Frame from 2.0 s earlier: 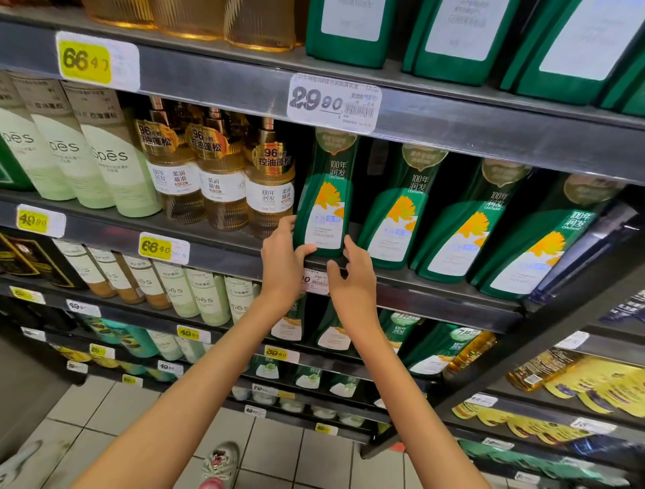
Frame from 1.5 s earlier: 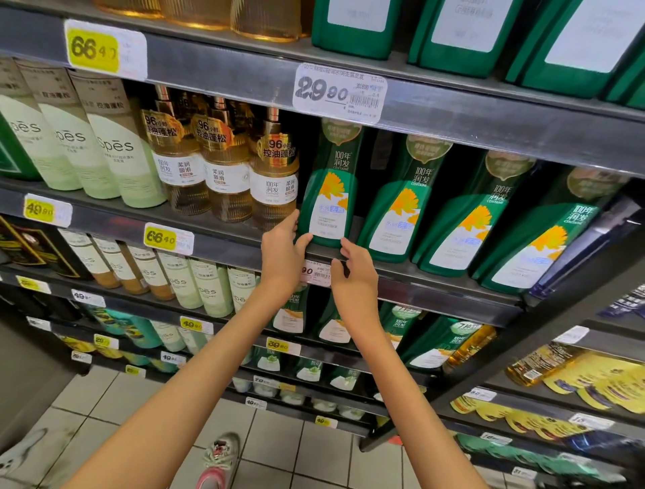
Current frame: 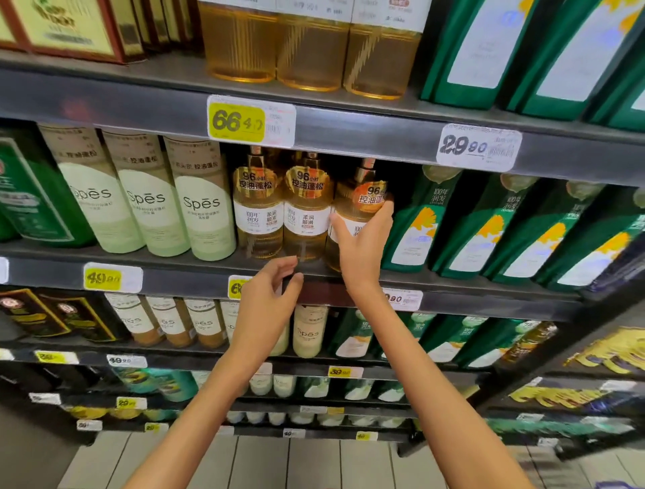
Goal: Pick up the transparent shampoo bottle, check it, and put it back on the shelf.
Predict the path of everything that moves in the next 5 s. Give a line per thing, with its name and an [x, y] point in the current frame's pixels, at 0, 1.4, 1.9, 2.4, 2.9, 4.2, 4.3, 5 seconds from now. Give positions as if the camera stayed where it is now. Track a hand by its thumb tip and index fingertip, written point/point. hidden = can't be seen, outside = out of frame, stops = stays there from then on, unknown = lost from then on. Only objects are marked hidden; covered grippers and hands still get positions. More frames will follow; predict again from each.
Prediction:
transparent amber pump shampoo bottle: [355, 222] [339, 285] [340, 283] [335, 295] [338, 312] [365, 312] [365, 313] [363, 257]
left hand: [298, 272]/[297, 254] [353, 340]/[326, 305] [307, 289]/[351, 313] [318, 311]/[343, 320] [334, 324]/[340, 306] [365, 283]/[380, 307] [365, 284]/[379, 308] [362, 279]/[347, 240]
right hand: [333, 215]/[372, 203] [313, 274]/[348, 260] [359, 267]/[325, 253] [343, 270]/[331, 265] [333, 315]/[338, 284] [367, 271]/[344, 290] [368, 270]/[345, 293] [347, 241]/[361, 236]

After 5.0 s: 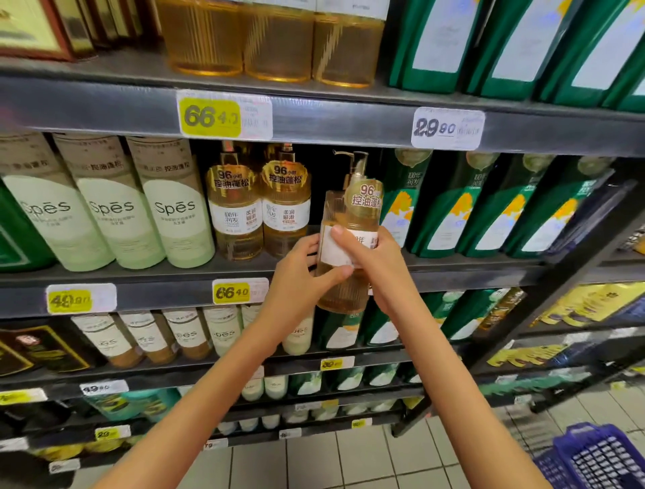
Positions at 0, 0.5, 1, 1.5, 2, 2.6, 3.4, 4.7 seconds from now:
transparent amber pump shampoo bottle: [349, 245] [342, 220] [337, 214] [334, 211] stops
transparent amber pump shampoo bottle: [286, 206] [286, 206] [286, 206] [286, 206] [286, 206] [282, 208] [286, 214] [294, 343]
left hand: [351, 266]/[331, 231] [321, 247]/[314, 224] [309, 254]/[310, 233] [289, 257]/[294, 240] [282, 259]/[288, 243] [237, 261]/[244, 244] [217, 266]/[224, 246] [298, 398]/[322, 362]
right hand: [332, 231]/[344, 226] [322, 218]/[349, 203] [321, 241]/[353, 212] [317, 236]/[350, 213] [320, 236]/[346, 214] [277, 168]/[294, 184] [260, 211]/[291, 171] [316, 305]/[270, 303]

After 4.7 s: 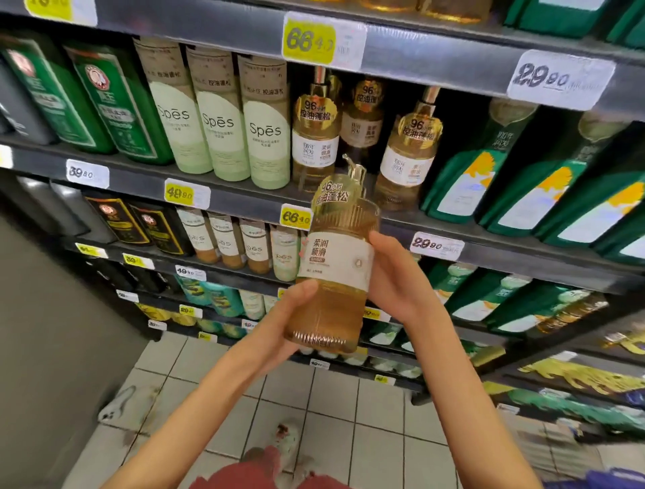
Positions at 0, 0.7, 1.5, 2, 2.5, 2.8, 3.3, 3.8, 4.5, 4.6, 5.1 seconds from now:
transparent amber pump shampoo bottle: [337, 266] [316, 229] [287, 234] [283, 241] [282, 237] [267, 247] [296, 234] [347, 165] [352, 154] [352, 151] [355, 147]
left hand: [327, 292]/[355, 284] [296, 255]/[340, 251] [277, 260]/[310, 258] [287, 258]/[297, 238] [290, 275]/[291, 236] [270, 232]/[296, 239] [304, 250]/[314, 235] [337, 181]/[348, 167] [327, 197]/[332, 151] [327, 197]/[332, 156] [329, 194]/[336, 166]
right hand: [361, 229]/[324, 223] [346, 193]/[306, 197] [304, 221]/[281, 227] [277, 264]/[292, 235] [278, 272]/[300, 218] [270, 232]/[280, 244] [287, 264]/[306, 228] [335, 185]/[342, 178] [334, 182]/[375, 161] [335, 181]/[372, 167] [346, 182]/[376, 175]

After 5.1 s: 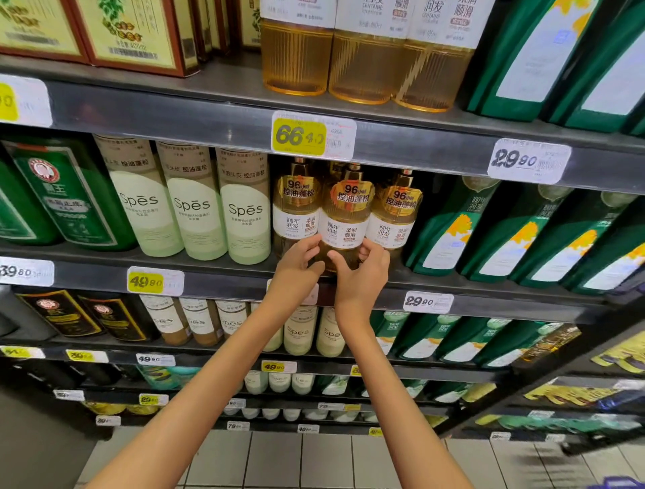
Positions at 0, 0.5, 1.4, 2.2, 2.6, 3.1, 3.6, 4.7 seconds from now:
transparent amber pump shampoo bottle: [295, 214] [295, 214] [288, 217] [288, 283] [288, 346] [286, 347] [283, 347] [275, 345]
left hand: [318, 266]/[320, 235] [313, 263]/[316, 240] [221, 278]/[228, 255] [306, 342]/[270, 285] [310, 380]/[294, 338] [290, 388]/[282, 351] [257, 401]/[299, 371] [266, 357]/[280, 342]
right hand: [333, 250]/[361, 240] [340, 250]/[357, 244] [271, 212]/[297, 201] [269, 275]/[292, 230] [291, 314]/[269, 311] [285, 319]/[274, 307] [299, 327]/[261, 314] [272, 329]/[265, 312]

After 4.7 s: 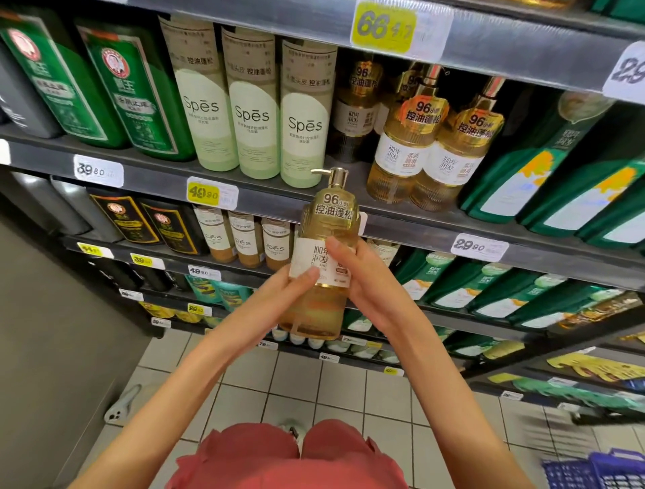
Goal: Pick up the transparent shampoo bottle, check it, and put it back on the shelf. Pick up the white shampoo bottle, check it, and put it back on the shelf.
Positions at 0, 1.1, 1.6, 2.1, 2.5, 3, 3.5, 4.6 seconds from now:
transparent amber pump shampoo bottle: [324, 262] [307, 290] [306, 328] [342, 216] [355, 157] [358, 138] [359, 130] [341, 110]
left hand: [317, 268]/[328, 262] [312, 320]/[301, 264] [299, 286]/[314, 285] [343, 224]/[340, 201] [350, 174]/[354, 147] [345, 169]/[339, 131] [338, 164]/[330, 143] [300, 188]/[307, 172]
right hand: [326, 243]/[316, 231] [308, 309]/[313, 258] [296, 265]/[290, 283] [348, 206]/[344, 199] [361, 157]/[377, 149] [359, 159]/[377, 137] [354, 160]/[380, 150] [345, 177]/[351, 161]

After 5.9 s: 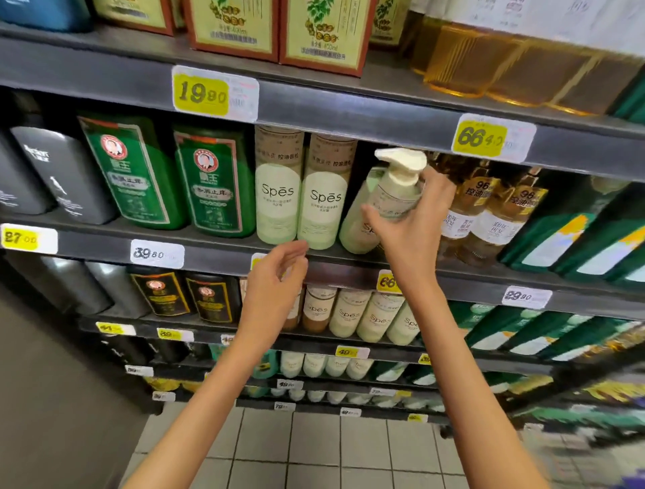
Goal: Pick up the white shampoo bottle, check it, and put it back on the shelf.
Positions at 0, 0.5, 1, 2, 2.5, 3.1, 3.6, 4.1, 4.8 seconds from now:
whitish-green Spes pump shampoo bottle: [378, 207] [406, 248] [385, 334] [385, 351] [377, 334] [351, 330] [345, 331] [344, 353] [386, 302]
left hand: [301, 257]/[308, 240] [388, 315]/[338, 259] [408, 389]/[378, 351] [392, 388]/[412, 374] [408, 379]/[380, 347] [358, 351]/[356, 328] [342, 374]/[343, 327] [350, 345]/[361, 348] [371, 316]/[384, 302]
right hand: [365, 207]/[409, 173] [387, 226]/[429, 195] [396, 296]/[376, 287] [418, 311]/[353, 303] [379, 299]/[361, 290] [361, 327]/[334, 323] [360, 359]/[341, 312] [338, 323]/[330, 348] [388, 318]/[378, 281]

